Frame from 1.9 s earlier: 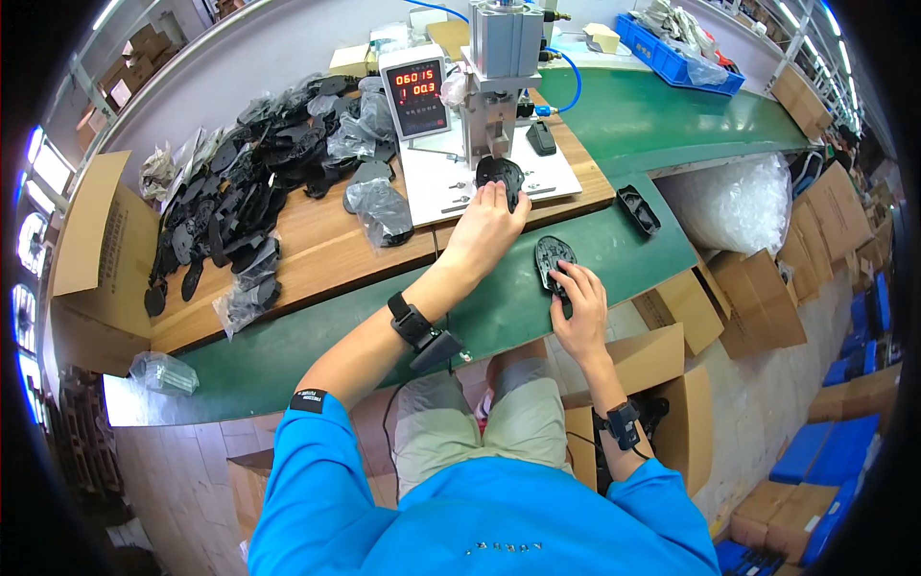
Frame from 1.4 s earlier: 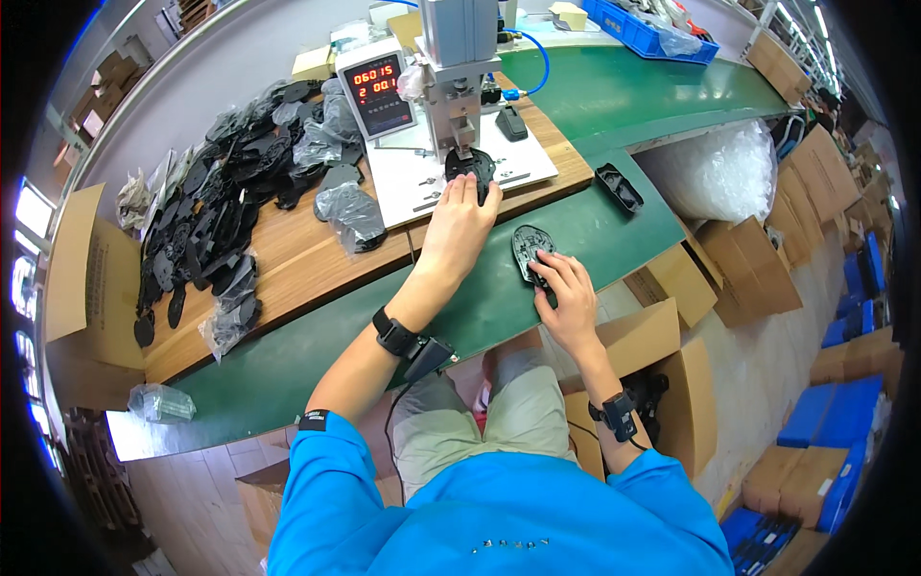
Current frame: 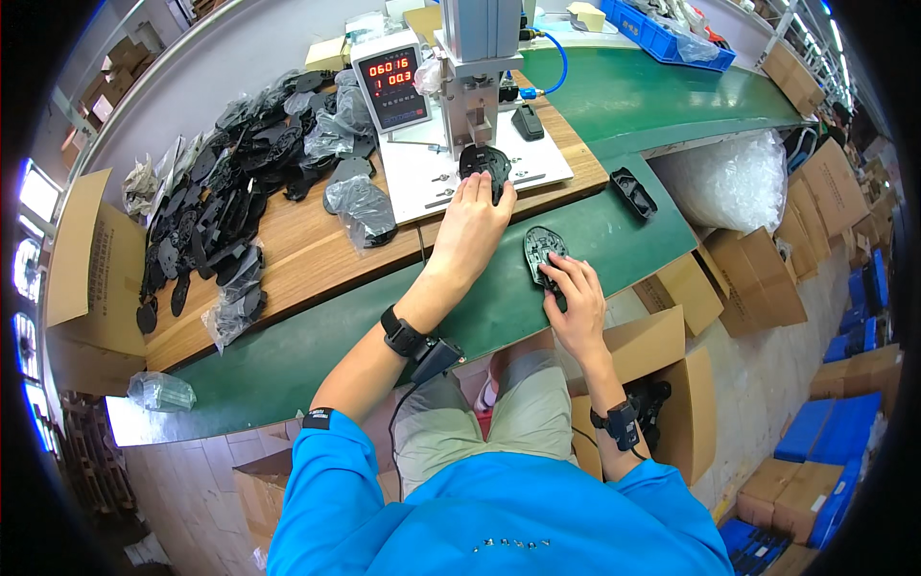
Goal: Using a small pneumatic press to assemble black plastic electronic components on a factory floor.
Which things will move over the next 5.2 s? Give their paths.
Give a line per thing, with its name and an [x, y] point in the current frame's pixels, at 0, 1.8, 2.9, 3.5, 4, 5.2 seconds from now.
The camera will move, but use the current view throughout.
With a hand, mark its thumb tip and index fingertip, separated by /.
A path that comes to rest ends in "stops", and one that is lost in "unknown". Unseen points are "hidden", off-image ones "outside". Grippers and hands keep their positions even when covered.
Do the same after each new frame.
black oval plastic plate: [484, 168] [389, 269] [365, 272] [333, 292] [365, 322] [414, 319]
black oval plastic plate: [545, 256] [482, 172] [480, 172] [483, 172] [487, 184] [484, 270]
left hand: [487, 211]/[501, 180] [382, 315]/[393, 292] [366, 299]/[348, 267] [335, 313]/[307, 276] [348, 323]/[347, 309] [400, 322]/[403, 310]
right hand: [552, 294]/[546, 266] [511, 202]/[488, 179] [503, 198]/[484, 178] [505, 205]/[486, 182] [510, 207]/[491, 178] [413, 290]/[415, 274]

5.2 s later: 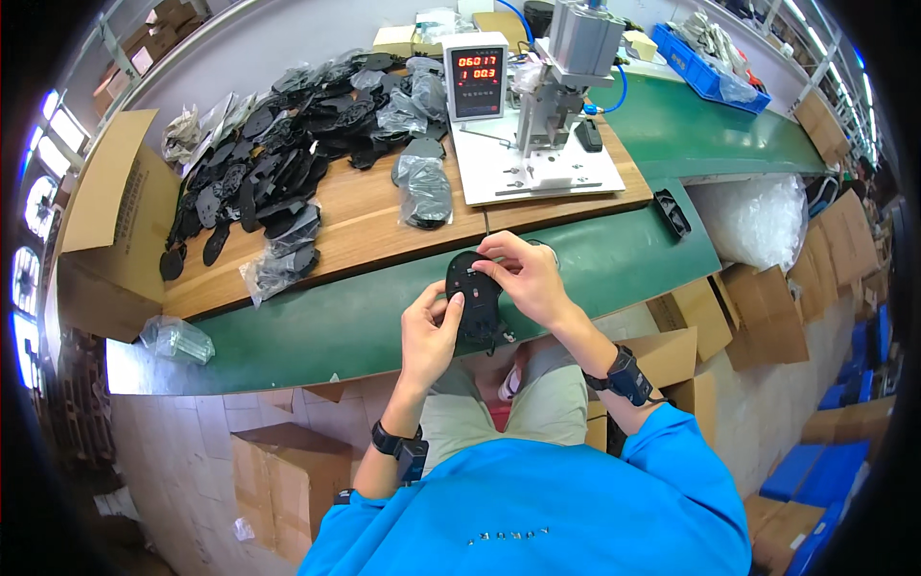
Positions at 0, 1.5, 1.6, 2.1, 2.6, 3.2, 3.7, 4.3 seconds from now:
black oval plastic plate: [473, 294] [519, 274] [539, 264] [534, 277] [667, 405] hidden hidden hidden
left hand: [459, 295]/[462, 285] [447, 289]/[455, 277] [441, 284]/[452, 277] [437, 289]/[452, 287] [428, 286]/[439, 282] [385, 292]/[378, 264] [270, 233]/[269, 198] [305, 281]/[288, 246]
right hand: [478, 265]/[482, 251] [536, 268]/[540, 244] [554, 260]/[560, 237] [527, 302]/[545, 246] [663, 400]/[682, 400] [648, 355]/[654, 344] [445, 328]/[433, 316] [408, 239]/[407, 206]

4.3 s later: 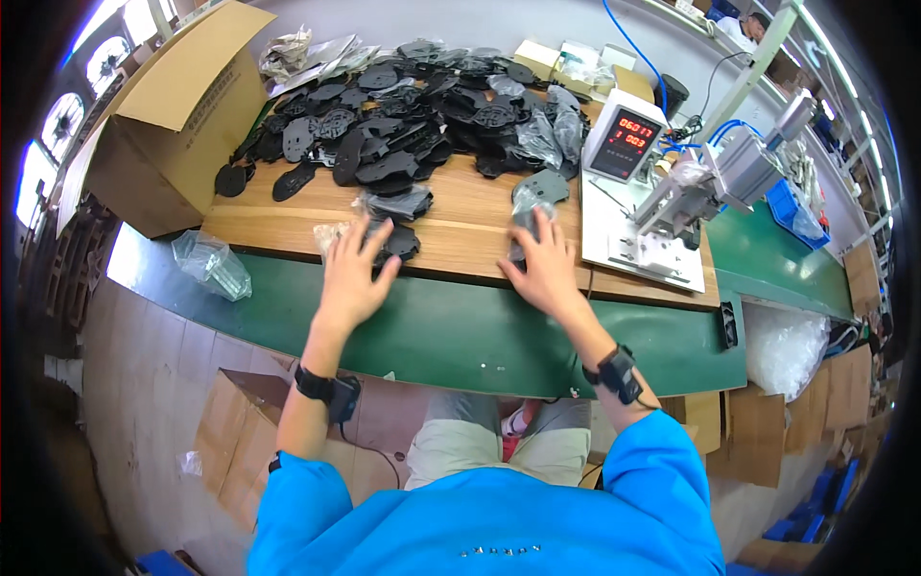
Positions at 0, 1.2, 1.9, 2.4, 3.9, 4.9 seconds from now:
black oval plastic plate: [544, 189] [540, 206] [483, 240] stops
black oval plastic plate: hidden hidden hidden hidden [658, 254] [648, 236]
black oval plastic plate: hidden hidden hidden hidden [427, 185] [538, 390]
clear bag of black plates: [528, 230] [333, 222] stops
clear bag of black plates: [374, 242] [285, 205] stops
left hand: [387, 264]/[383, 222] [419, 187]/[405, 142] [449, 199]/[431, 169] [445, 197]/[418, 168] [428, 188]/[415, 166] [547, 376]/[522, 343]
right hand: [505, 264]/[516, 233] [518, 228]/[529, 193] [438, 117]/[437, 83] [432, 139]/[422, 130] [661, 286]/[656, 268] [629, 256]/[627, 247]

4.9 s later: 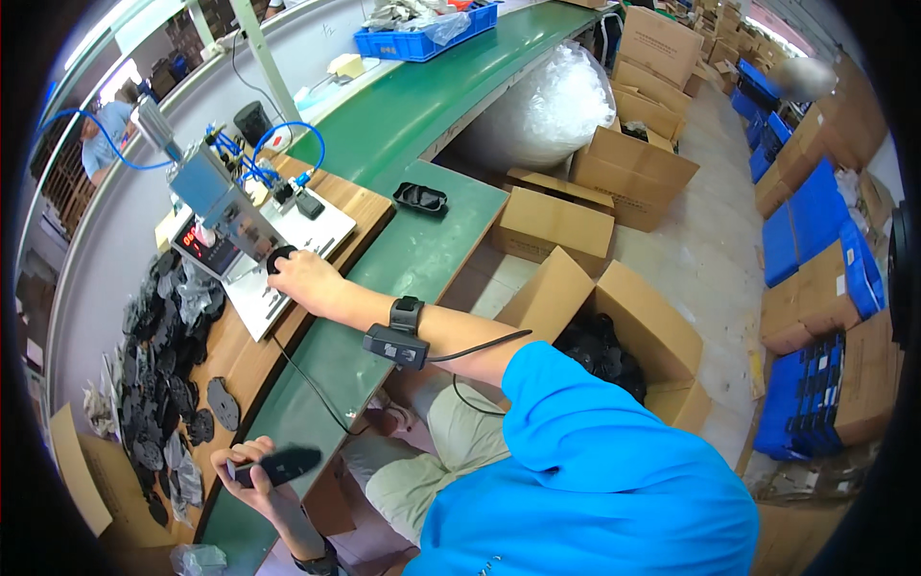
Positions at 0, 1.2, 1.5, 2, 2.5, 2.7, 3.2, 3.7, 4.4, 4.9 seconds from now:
black oval plastic plate: [282, 261] [283, 257] [280, 256] [290, 259] [287, 262] [290, 254] [572, 347] [572, 360] hidden hidden
black oval plastic plate: [279, 467] [341, 480] [362, 483] [296, 391] [254, 296] [265, 286] [290, 267] [294, 263] [288, 258] [294, 267]
left hand: [258, 461]/[238, 458] outside [277, 431]/[333, 441] [301, 408]/[285, 380] [267, 321]/[257, 295] [279, 312]/[272, 283] [305, 293]/[305, 260] [308, 291]/[307, 259] [302, 288]/[282, 253] [237, 401]/[211, 377]
right hand: [289, 289]/[281, 286] [296, 285]/[288, 284] [288, 293]/[281, 291] [301, 288]/[289, 283] [303, 282]/[289, 276] [312, 259]/[295, 254] [569, 342]/[564, 331] [572, 362]/[569, 349] [314, 278]/[296, 261] [316, 280]/[299, 272]

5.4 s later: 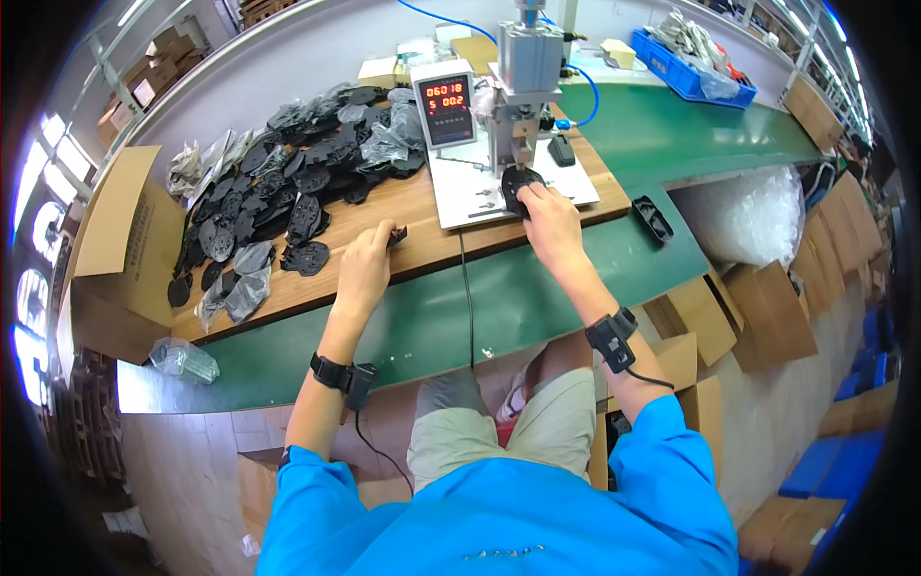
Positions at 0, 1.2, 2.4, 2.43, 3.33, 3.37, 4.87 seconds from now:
black oval plastic plate: [394, 236] [525, 188] [521, 190] [524, 191] [521, 189] [521, 189] hidden
black oval plastic plate: [522, 190] [644, 433] hidden hidden hidden hidden hidden
black oval plastic plate: [305, 258] [305, 258] [315, 261] [324, 262] [376, 257] [377, 256] [527, 189]
left hand: [383, 252]/[392, 230] [513, 218]/[538, 191] [326, 289]/[317, 262] [332, 292]/[325, 263] [377, 286]/[379, 258] [378, 285]/[381, 256] [520, 219]/[544, 175]
right hand: [532, 212]/[523, 199] [642, 430]/[650, 422] [537, 217]/[524, 193] [538, 216]/[526, 193] [534, 205]/[522, 193] [534, 205]/[522, 194] [554, 243]/[552, 203]

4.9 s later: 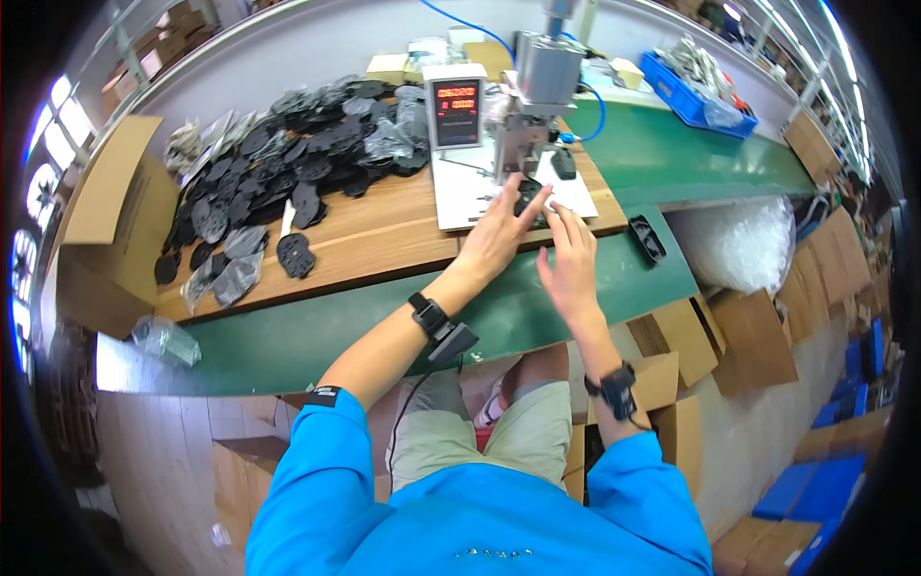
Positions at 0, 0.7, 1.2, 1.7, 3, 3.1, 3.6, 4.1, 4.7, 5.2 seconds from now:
black oval plastic plate: [295, 255] [310, 252] [372, 257] [465, 214] [526, 194] [527, 191] [525, 201] [528, 199] [525, 200] [608, 291]
black oval plastic plate: hidden hidden hidden hidden hidden hidden hidden [312, 184] [397, 241] [516, 208]
left hand: [518, 227]/[547, 186] [339, 287]/[325, 261] [362, 284]/[365, 258] [441, 255]/[469, 227] [521, 225]/[536, 195] [522, 224]/[534, 192] [361, 199]/[352, 174] [302, 200]/[301, 181] [405, 273]/[402, 245] [496, 241]/[526, 212]
right hand: [551, 254]/[552, 215] [534, 230]/[529, 210] [530, 228]/[524, 211] [538, 216]/[531, 204] [565, 278]/[572, 241] [544, 243]/[545, 209] [541, 228]/[533, 209] [539, 229]/[532, 209] [537, 226]/[530, 209] [606, 312]/[615, 292]

